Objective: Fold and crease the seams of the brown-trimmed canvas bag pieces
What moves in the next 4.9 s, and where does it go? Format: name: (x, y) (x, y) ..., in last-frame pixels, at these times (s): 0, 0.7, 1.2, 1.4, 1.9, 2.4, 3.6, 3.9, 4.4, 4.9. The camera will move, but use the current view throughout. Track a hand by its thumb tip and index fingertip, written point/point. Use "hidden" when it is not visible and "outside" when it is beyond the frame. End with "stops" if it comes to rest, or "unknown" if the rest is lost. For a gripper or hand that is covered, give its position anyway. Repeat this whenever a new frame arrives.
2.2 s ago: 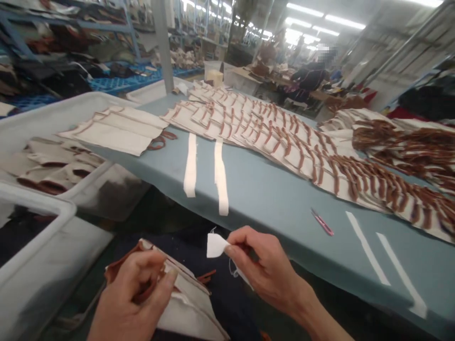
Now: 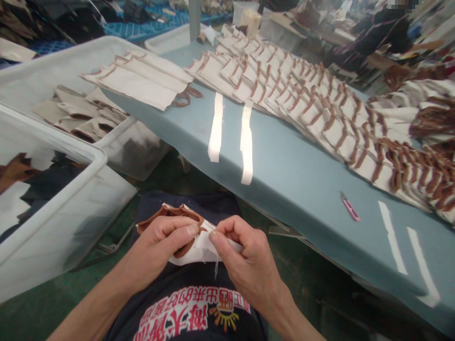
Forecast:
brown-trimmed canvas bag: (188, 237) (186, 235) (184, 234) (184, 234) (184, 232) (186, 245) (172, 256) (166, 257) (165, 259) (165, 254)
white fabric strap: (213, 243) (213, 238) (213, 236) (212, 236) (208, 237) (209, 269) (194, 296) (187, 298) (183, 294) (187, 288)
left hand: (199, 226)/(177, 253) (200, 225)/(180, 253) (197, 218)/(184, 246) (191, 214)/(192, 243) (201, 227)/(195, 246) (191, 242)/(181, 264) (178, 248)/(154, 270) (178, 249)/(150, 269) (173, 245)/(148, 262) (170, 240)/(148, 256)
right hand: (211, 233)/(215, 246) (211, 228)/(213, 238) (212, 223)/(213, 236) (212, 221)/(213, 235) (209, 224)/(211, 237) (199, 245)/(208, 243) (188, 234)/(184, 249) (193, 234)/(186, 248) (187, 238)/(187, 246) (184, 243)/(184, 244)

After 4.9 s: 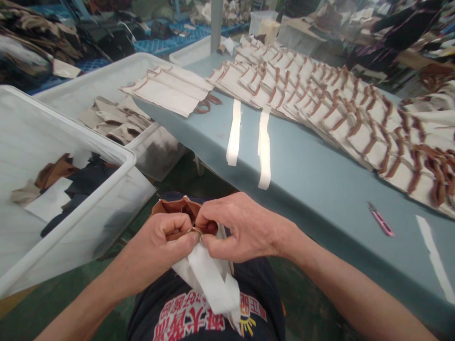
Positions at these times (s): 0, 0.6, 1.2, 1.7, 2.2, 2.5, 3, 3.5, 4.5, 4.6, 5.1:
brown-trimmed canvas bag: (193, 248) (199, 244) (204, 245) (207, 244) (205, 247) (205, 247) (205, 244) (210, 244) stops
white fabric strap: (213, 281) (221, 266) (227, 270) (228, 266) (221, 265) (219, 267) (224, 263) (226, 266) (232, 273) (231, 271) (230, 276)
left hand: (197, 235)/(177, 248) (198, 231)/(183, 248) (203, 236)/(189, 254) (209, 249)/(202, 256) (205, 245)/(202, 254) (205, 241)/(203, 253) (205, 238)/(211, 246) (206, 240)/(215, 245) unknown
right hand: (209, 240)/(210, 240) (214, 233)/(206, 236) (210, 234)/(213, 239) (223, 236)/(223, 238) (225, 239)/(223, 240) (222, 241)/(223, 241) (228, 236)/(226, 239) (228, 236)/(221, 243) (227, 247)/(227, 247) (226, 245)/(228, 243) (231, 252)/(233, 253)

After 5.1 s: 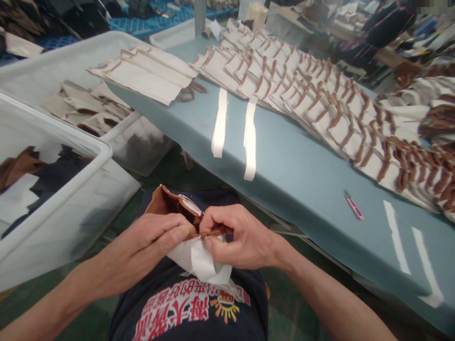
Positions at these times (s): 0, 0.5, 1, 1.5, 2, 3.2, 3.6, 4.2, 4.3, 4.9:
brown-trimmed canvas bag: (190, 239) (189, 242) (192, 241) (197, 241) (201, 243) (198, 266) (204, 246) (208, 250) (205, 248) (210, 237)
white fabric strap: (207, 267) (206, 262) (207, 261) (208, 257) (214, 265) (243, 312) (196, 288) (152, 256) (152, 254) (169, 253)
left hand: (189, 227)/(185, 250) (189, 222)/(175, 254) (194, 233)/(193, 249) (194, 228)/(175, 248) (204, 233)/(186, 259) unknown
right hand: (209, 243)/(211, 245) (211, 237)/(212, 242) (210, 236)/(209, 243) (200, 234)/(205, 238) (202, 241)/(209, 244) (215, 319)/(227, 294) (211, 243)/(220, 220) (242, 209)/(256, 207) (244, 209)/(256, 206) (249, 194)/(257, 198)

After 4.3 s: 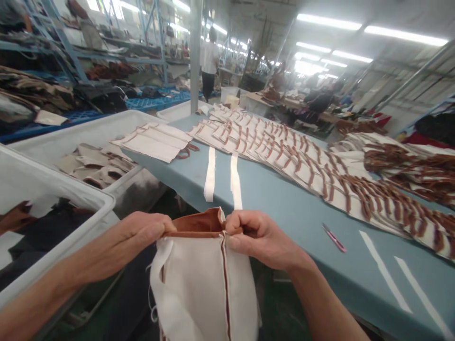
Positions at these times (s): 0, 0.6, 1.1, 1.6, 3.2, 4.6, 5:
brown-trimmed canvas bag: (205, 279) (208, 271) (213, 277) (207, 278) (205, 286) (202, 295) (199, 295)
white fabric strap: (164, 292) (179, 285) (192, 296) (191, 298) (186, 310) (177, 317) (176, 316)
left hand: (172, 223)/(168, 252) (184, 199)/(186, 245) (216, 241)/(217, 250) (210, 245)/(210, 260) (202, 245)/(202, 262) (199, 244)/(195, 258) (204, 248)/(197, 256)
right hand: (227, 243)/(240, 244) (233, 234)/(243, 238) (218, 252)/(234, 248) (211, 268)/(223, 253) (211, 254)/(218, 258) (212, 252)/(219, 257) (214, 257)/(221, 259)

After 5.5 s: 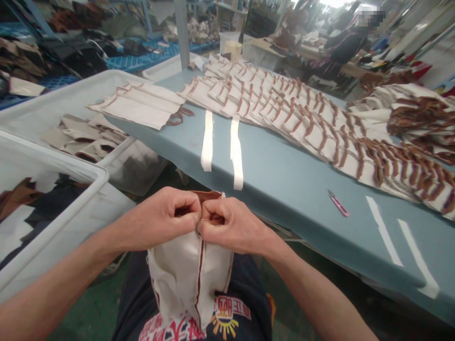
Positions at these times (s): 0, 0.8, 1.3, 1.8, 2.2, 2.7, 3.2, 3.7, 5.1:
brown-trimmed canvas bag: (191, 263) (191, 262) (193, 262) (193, 262) (197, 261) (198, 258) (187, 261) (187, 262) (195, 267)
left hand: (193, 220)/(185, 228) (208, 222)/(196, 232) (196, 223)/(201, 232) (198, 221)/(198, 233) (195, 224)/(198, 232) (200, 217)/(202, 223) (196, 224)/(190, 240) (184, 234)/(168, 252) (167, 241)/(132, 270)
right hand: (201, 229)/(215, 229) (203, 221)/(218, 227) (212, 224)/(215, 230) (216, 223)/(214, 229) (212, 232)/(216, 230) (211, 222)/(214, 222) (210, 234)/(210, 237) (201, 246)/(204, 245) (215, 242)/(230, 229)

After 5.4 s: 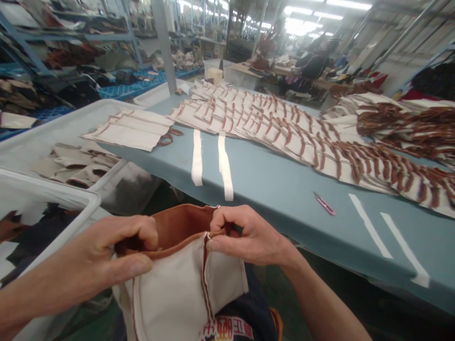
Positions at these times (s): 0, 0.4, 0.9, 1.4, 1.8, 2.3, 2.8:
brown-trimmed canvas bag: (181, 282) (203, 278) (192, 273) (189, 276) (190, 280) (194, 279) (194, 284)
right hand: (198, 253)/(222, 245) (193, 256)/(211, 254) (191, 245)/(200, 241) (199, 238)/(197, 248) (194, 246)/(196, 248) (176, 267)/(200, 260) (189, 258)/(201, 258)

